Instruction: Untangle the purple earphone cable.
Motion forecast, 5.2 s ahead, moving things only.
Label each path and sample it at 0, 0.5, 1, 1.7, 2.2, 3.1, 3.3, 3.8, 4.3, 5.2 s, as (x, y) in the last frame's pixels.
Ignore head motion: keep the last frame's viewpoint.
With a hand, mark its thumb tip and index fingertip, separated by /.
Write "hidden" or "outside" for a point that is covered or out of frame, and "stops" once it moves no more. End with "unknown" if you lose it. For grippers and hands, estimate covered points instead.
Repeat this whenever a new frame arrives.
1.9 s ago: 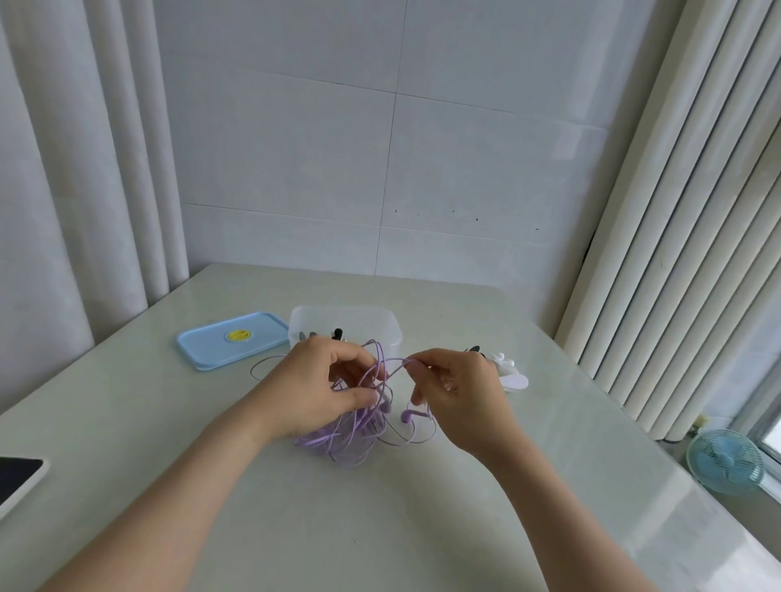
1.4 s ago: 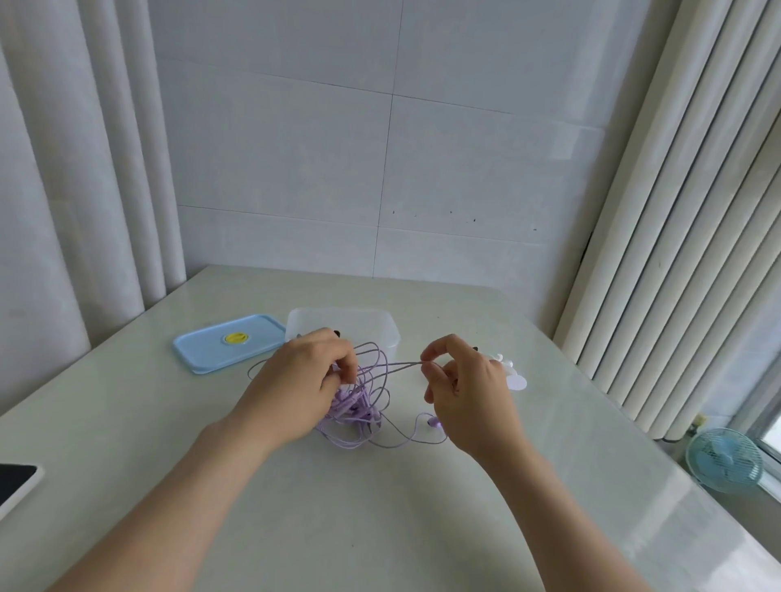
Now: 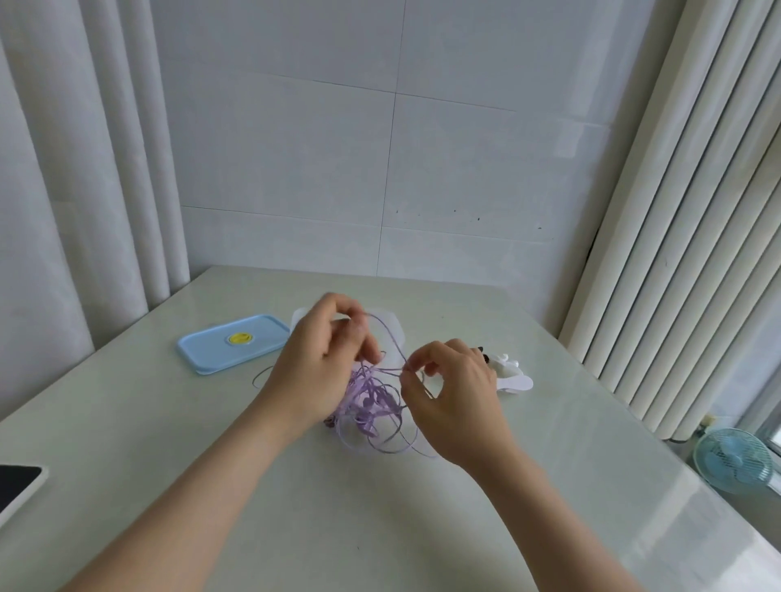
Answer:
tangled purple earphones: (369, 400) (351, 405) (364, 414) (373, 419) (398, 410) (401, 409) (400, 408) (377, 404) (379, 396) (383, 395)
left hand: (360, 317)/(362, 324) (336, 305)/(333, 317) (346, 353)/(373, 348) (367, 373)/(389, 358) (405, 411)/(385, 376) (380, 397)/(384, 388) (346, 390)/(374, 394) (329, 376)/(351, 372) (357, 359)/(339, 351) (362, 321)/(358, 327)
right hand: (406, 370)/(404, 370) (476, 327)/(454, 356) (493, 361)/(506, 391) (417, 364)/(411, 368) (466, 325)/(464, 334) (493, 323)/(489, 332) (481, 328)/(479, 337) (416, 387)/(402, 372) (394, 387)/(399, 375) (417, 364)/(410, 369)

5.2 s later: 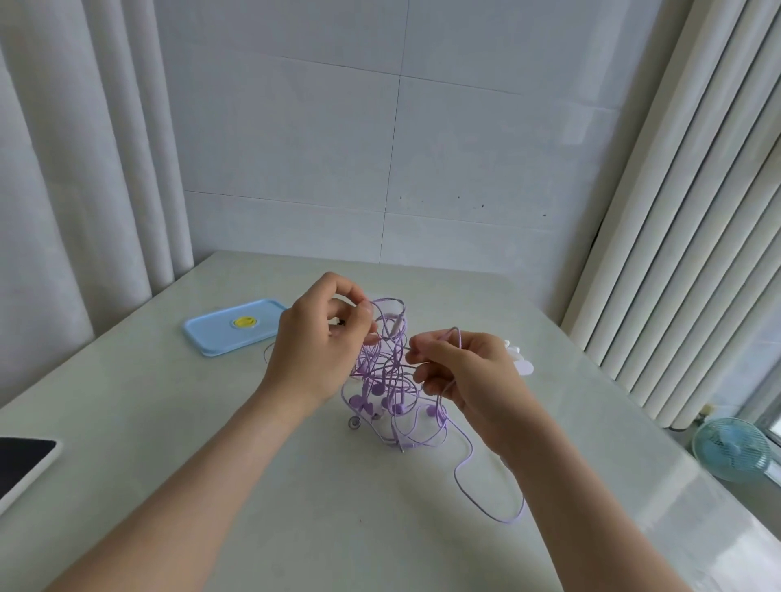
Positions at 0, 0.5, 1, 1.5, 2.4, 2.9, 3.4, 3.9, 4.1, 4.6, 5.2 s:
tangled purple earphones: (386, 376) (383, 377) (388, 397) (387, 383) (394, 394) (399, 390) (402, 396) (398, 387) (403, 391) (388, 387) (426, 375)
left hand: (365, 304)/(361, 309) (359, 308)/(372, 304) (382, 325)/(379, 339) (336, 282)/(380, 318) (403, 351)/(400, 346) (329, 290)/(330, 291) (393, 341)/(404, 346) (353, 282)/(358, 301) (352, 283)/(353, 299) (339, 277)/(345, 293) (335, 282)/(305, 298)
right hand: (419, 347)/(412, 352) (426, 360)/(415, 348) (432, 344)/(414, 326) (411, 354)/(409, 355) (410, 342)/(410, 357) (436, 359)/(430, 362) (408, 343)/(412, 349) (429, 364)/(422, 361) (448, 381)/(428, 337) (364, 387)/(368, 378) (449, 341)/(422, 329)

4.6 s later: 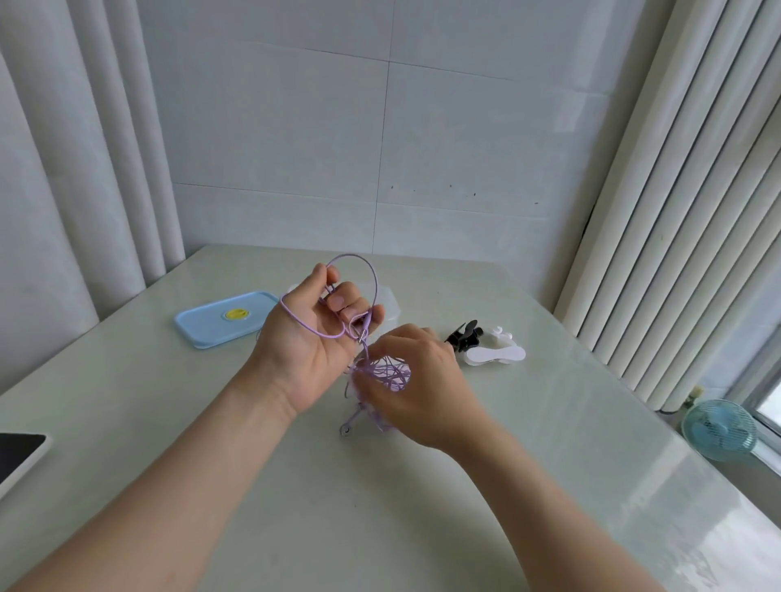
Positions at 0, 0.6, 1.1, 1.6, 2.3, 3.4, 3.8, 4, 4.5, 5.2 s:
tangled purple earphones: (381, 373) (419, 362) (420, 364) (420, 368) (417, 376) (408, 374) (397, 382) (395, 387) (405, 383) (407, 379)
left hand: (329, 265)/(335, 280) (325, 270)/(296, 288) (372, 423)/(352, 361) (356, 429)/(361, 356) (318, 398)/(379, 388) (361, 326)/(368, 342) (380, 332)/(375, 342) (388, 329)/(390, 338) (378, 329)/(378, 333) (342, 311)/(356, 317)
right hand: (356, 374)/(361, 366) (441, 328)/(414, 317) (446, 338)/(415, 310) (434, 337)/(420, 318) (431, 345)/(417, 323) (435, 341)/(412, 324) (402, 352)/(393, 342) (390, 361)/(386, 365) (422, 353)/(409, 365) (412, 330)/(406, 335)

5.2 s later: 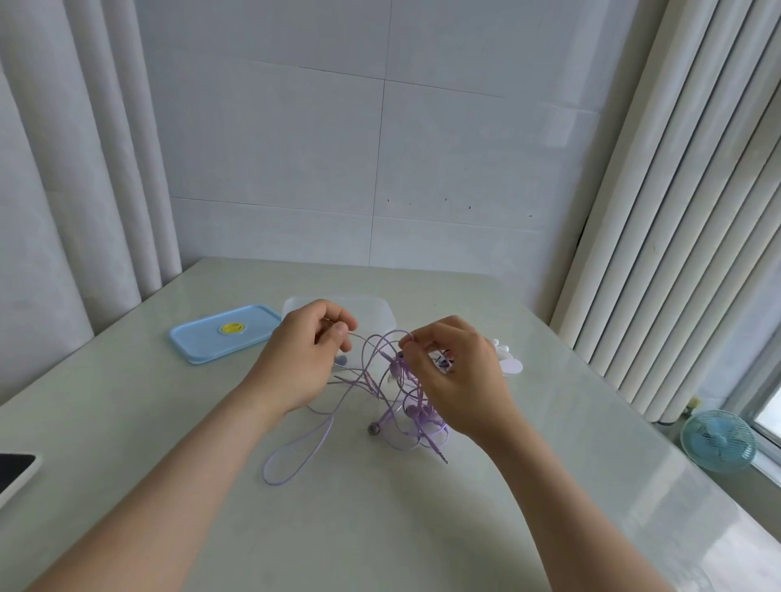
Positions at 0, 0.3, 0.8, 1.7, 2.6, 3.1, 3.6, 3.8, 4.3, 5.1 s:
tangled purple earphones: (404, 393) (412, 389) (405, 369) (391, 391) (348, 387) (340, 373) (358, 394) (364, 388) (366, 388) (359, 401)
left hand: (339, 325)/(352, 331) (332, 345)/(364, 360) (339, 356)/(343, 348) (392, 365)/(384, 334) (317, 280)/(310, 328) (319, 309)/(329, 302) (379, 346)/(385, 337) (395, 352)/(380, 341) (369, 377)/(359, 363) (359, 377)/(369, 368)
right hand: (409, 344)/(402, 349) (431, 321)/(419, 326) (432, 310)/(458, 326) (459, 317)/(435, 287) (435, 348)/(455, 356) (528, 370)/(505, 312) (409, 391)/(392, 336) (394, 354)/(388, 357) (405, 388)/(399, 392) (402, 381)/(389, 382)

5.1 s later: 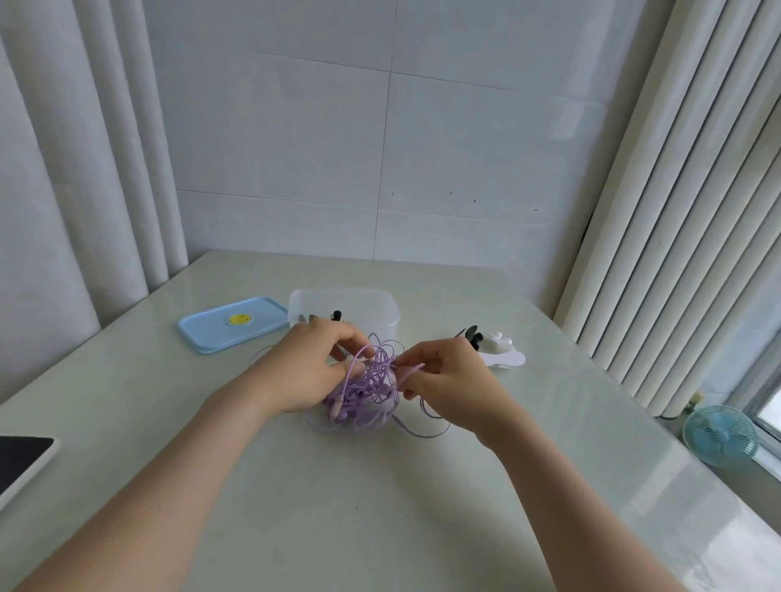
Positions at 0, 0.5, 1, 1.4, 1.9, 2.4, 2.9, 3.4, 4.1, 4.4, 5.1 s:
tangled purple earphones: (364, 391) (375, 390) (360, 397) (374, 390) (362, 384) (365, 373) (354, 377) (360, 382) (365, 390) stops
left hand: (364, 368)/(374, 359) (378, 336)/(385, 338) (348, 284)/(345, 292) (390, 353)/(364, 339) (341, 350)/(340, 336) (328, 339)/(345, 326) (298, 348)/(331, 330) (317, 358)/(338, 345) (352, 363)/(354, 355) (337, 353)/(365, 327) (382, 359)/(384, 336)
right hand: (406, 372)/(394, 372) (423, 317)/(420, 335) (391, 374)/(382, 370) (467, 291)/(461, 293) (411, 355)/(416, 362) (461, 304)/(456, 302) (435, 324)/(448, 302) (487, 366)/(458, 355) (474, 325)/(449, 313) (471, 405)/(476, 376) (432, 331)/(419, 342)

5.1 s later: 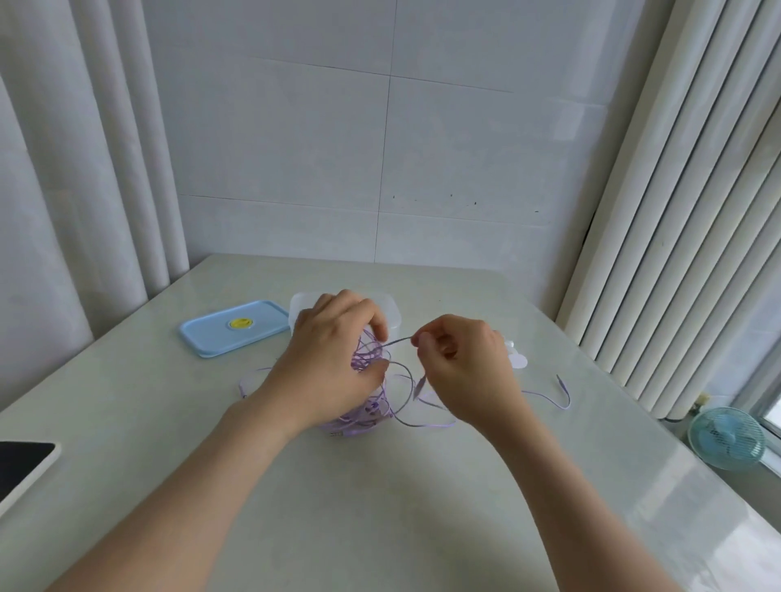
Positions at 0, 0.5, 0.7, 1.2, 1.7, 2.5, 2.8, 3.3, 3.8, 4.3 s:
tangled purple earphones: (371, 393) (383, 383) (385, 386) (387, 402) (376, 388) (371, 382) (371, 390) (367, 384) (363, 386) (369, 382)
left hand: (382, 363)/(384, 340) (394, 377)/(374, 366) (399, 400)/(377, 379) (382, 399)/(368, 369) (355, 361)/(352, 338) (362, 331)/(349, 353) (392, 345)/(361, 352) (391, 351)/(376, 355) (378, 318)/(369, 354) (378, 382)/(369, 366)
right hand: (433, 334)/(419, 345) (430, 345)/(416, 359) (439, 360)/(408, 356) (430, 364)/(408, 387) (403, 371)/(397, 373) (401, 356)/(408, 373) (401, 344)/(402, 349) (416, 333)/(414, 343) (403, 352)/(395, 359) (434, 320)/(427, 332)

